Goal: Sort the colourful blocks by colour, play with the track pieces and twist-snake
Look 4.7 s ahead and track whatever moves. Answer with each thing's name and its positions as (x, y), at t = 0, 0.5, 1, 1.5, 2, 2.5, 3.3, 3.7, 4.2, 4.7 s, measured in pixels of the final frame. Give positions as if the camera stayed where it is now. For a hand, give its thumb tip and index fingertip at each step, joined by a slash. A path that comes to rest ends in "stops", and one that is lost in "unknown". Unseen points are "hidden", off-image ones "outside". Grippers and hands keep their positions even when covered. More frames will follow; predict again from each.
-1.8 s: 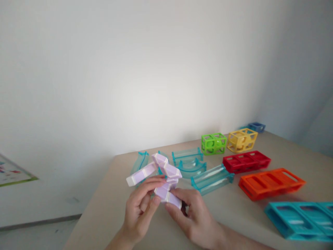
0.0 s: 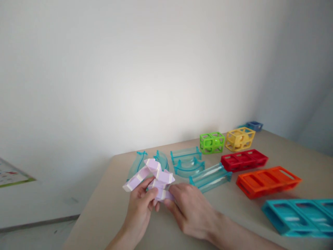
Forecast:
purple and white twist-snake: (155, 181) (156, 188) (152, 189) (161, 190) (154, 209) (163, 212) (163, 215) (160, 217) (161, 215) (158, 217)
left hand: (160, 185)/(160, 179) (161, 195)/(158, 185) (144, 187)/(146, 174) (148, 191)/(158, 183) (135, 174)/(154, 170) (157, 198)/(163, 177) (155, 190)/(156, 186) (154, 196)/(162, 187) (157, 192)/(162, 182) (148, 199)/(158, 187)

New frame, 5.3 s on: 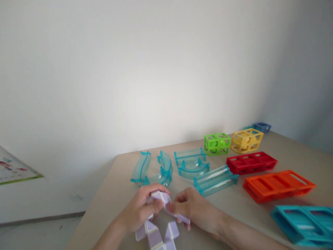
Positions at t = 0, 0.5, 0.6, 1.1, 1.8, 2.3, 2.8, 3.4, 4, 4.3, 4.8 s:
purple and white twist-snake: (160, 222) (159, 222) (159, 222) (160, 221) (155, 216) (160, 211) (158, 224) (165, 219) (165, 205) (166, 211) (158, 194)
left hand: (165, 200)/(169, 198) (164, 198)/(166, 192) (165, 199)/(166, 192) (160, 202)/(164, 189) (147, 189)/(161, 188) (155, 180)/(162, 181) (160, 210)/(163, 197) (167, 194)/(162, 199) (160, 189)/(160, 175) (160, 192)/(162, 178) (148, 175)/(149, 169)
right hand: (164, 204)/(175, 216) (169, 200)/(178, 217) (169, 201)/(182, 219) (170, 197)/(179, 215) (172, 212)/(167, 208) (171, 204)/(172, 209) (172, 211)/(172, 212) (173, 199)/(170, 192) (170, 195)/(165, 200) (170, 202)/(165, 202) (176, 185)/(174, 209)

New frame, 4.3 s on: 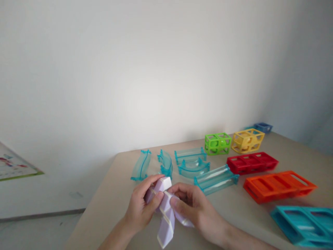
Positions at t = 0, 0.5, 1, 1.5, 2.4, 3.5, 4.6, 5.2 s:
purple and white twist-snake: (166, 210) (157, 193) (158, 178) (171, 216) (184, 228) (181, 220) stops
curved clear teal track piece: (165, 161) (165, 161) (165, 161) (165, 161) (165, 161) (165, 161) (165, 161) (158, 159)
curved clear teal track piece: (162, 178) (162, 178) (162, 178) (162, 178) (162, 178) (162, 178) (162, 178) (141, 162)
left hand: (160, 191)/(162, 177) (148, 173)/(149, 168) (155, 176)/(155, 169) (166, 187)/(167, 188) (175, 219)/(176, 211) (164, 186)/(169, 189) (141, 161)/(136, 171) (139, 162)/(136, 162)
right hand: (170, 200)/(165, 200) (176, 184)/(174, 207) (169, 210)/(178, 166) (190, 171)/(183, 173) (195, 172)/(187, 182) (178, 182)/(182, 198) (166, 188)/(155, 173) (159, 166)/(162, 163)

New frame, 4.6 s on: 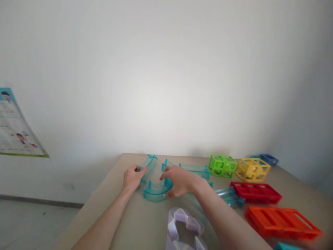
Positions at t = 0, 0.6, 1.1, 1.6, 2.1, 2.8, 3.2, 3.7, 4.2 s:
wavy clear teal track piece: (148, 168) (144, 165) (152, 165) stops
curved clear teal track piece: (168, 165) (166, 167) (162, 166) (166, 162) (166, 169) (170, 171) (164, 163) (166, 158) (165, 159)
curved clear teal track piece: (158, 192) (156, 166) (156, 161) (154, 164) (153, 166) (154, 169) (154, 162) (150, 160) (150, 168)
left hand: (146, 166)/(140, 175) (144, 166)/(141, 165) (156, 173)/(155, 168) (144, 163)/(145, 162) (151, 171)/(151, 162) (156, 177)/(155, 165) (157, 175)/(156, 165) (149, 168)/(150, 163) (151, 172)/(155, 163)
right hand: (168, 198)/(159, 180) (164, 175)/(167, 172) (161, 169)/(162, 168) (162, 165)/(162, 159) (168, 185)/(168, 171) (167, 167)/(169, 167) (161, 170)/(159, 165) (165, 159)/(165, 159) (166, 168)/(166, 160)

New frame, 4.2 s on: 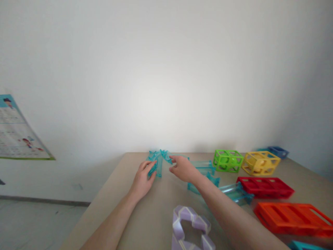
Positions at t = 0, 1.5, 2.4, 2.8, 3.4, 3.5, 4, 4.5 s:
curved clear teal track piece: (167, 157) (175, 157) hidden hidden hidden hidden hidden hidden
straight clear teal track piece: (201, 166) (163, 158) (171, 158) stops
curved clear teal track piece: (208, 181) (208, 181) (201, 193) (185, 182) (138, 157) (138, 160) (146, 163) (148, 162)
long clear teal track piece: (235, 195) (235, 195) (235, 195) (235, 195) (235, 195) (235, 195) (235, 195) (222, 199)
left hand: (154, 171)/(158, 161) (159, 175)/(159, 167) (158, 174)/(159, 160) (162, 177)/(160, 160) (142, 161)/(139, 156) (143, 162)/(139, 155) (148, 165)/(149, 158) (145, 164)/(142, 156)
right hand: (169, 166)/(169, 157) (163, 170)/(161, 168) (193, 195)/(187, 185) (175, 172)/(173, 166) (185, 158)/(175, 147) (188, 163)/(177, 154) (200, 186)/(186, 164) (207, 192)/(195, 180)

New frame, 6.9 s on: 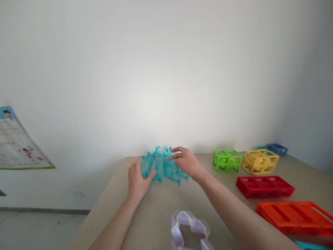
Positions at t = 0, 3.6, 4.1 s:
left hand: (152, 170)/(143, 158) (121, 171)/(118, 171) (121, 171)/(120, 170)

